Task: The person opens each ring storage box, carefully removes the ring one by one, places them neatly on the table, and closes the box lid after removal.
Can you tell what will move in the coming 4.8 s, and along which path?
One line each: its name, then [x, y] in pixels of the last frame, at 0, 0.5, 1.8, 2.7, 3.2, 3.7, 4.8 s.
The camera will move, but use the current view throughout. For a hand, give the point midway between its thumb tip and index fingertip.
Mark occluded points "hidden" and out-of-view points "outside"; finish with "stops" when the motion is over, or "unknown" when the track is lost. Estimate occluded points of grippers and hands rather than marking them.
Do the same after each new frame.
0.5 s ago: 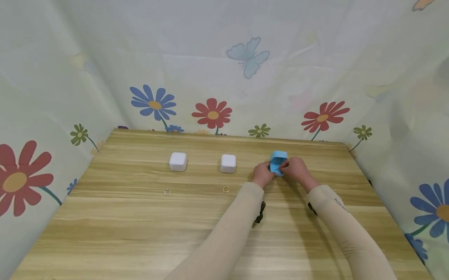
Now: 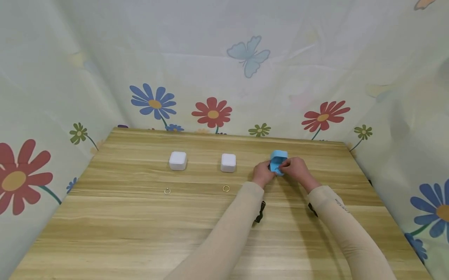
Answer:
right hand: [274, 168] [275, 167] [275, 166] [276, 164] [276, 162] [279, 161] [285, 166]

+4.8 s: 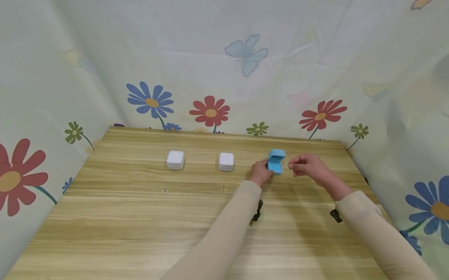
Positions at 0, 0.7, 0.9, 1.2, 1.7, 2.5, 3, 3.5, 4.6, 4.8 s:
small silver ring: [286, 166] [288, 173] [289, 176] [288, 181] [286, 187] [282, 189] stops
right hand: [283, 165] [285, 172] [284, 175] [283, 179] [281, 184] [277, 187] stops

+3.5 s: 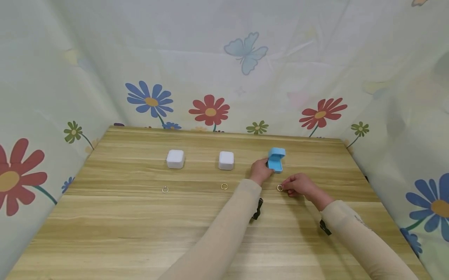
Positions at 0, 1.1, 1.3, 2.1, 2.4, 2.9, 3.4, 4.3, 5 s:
right hand: [276, 186] [276, 186] [276, 186] [277, 186] [276, 185] [278, 179] [283, 170] [285, 152] [276, 150]

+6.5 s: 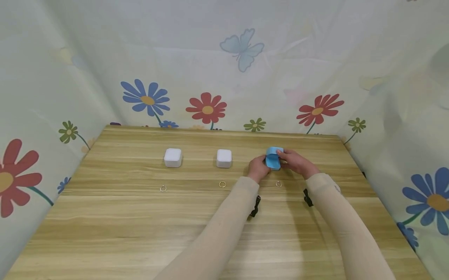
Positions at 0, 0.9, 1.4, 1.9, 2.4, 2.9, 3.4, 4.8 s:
right hand: [270, 151] [270, 153] [271, 155] [271, 156] [271, 157] [271, 157] [270, 158] [281, 149]

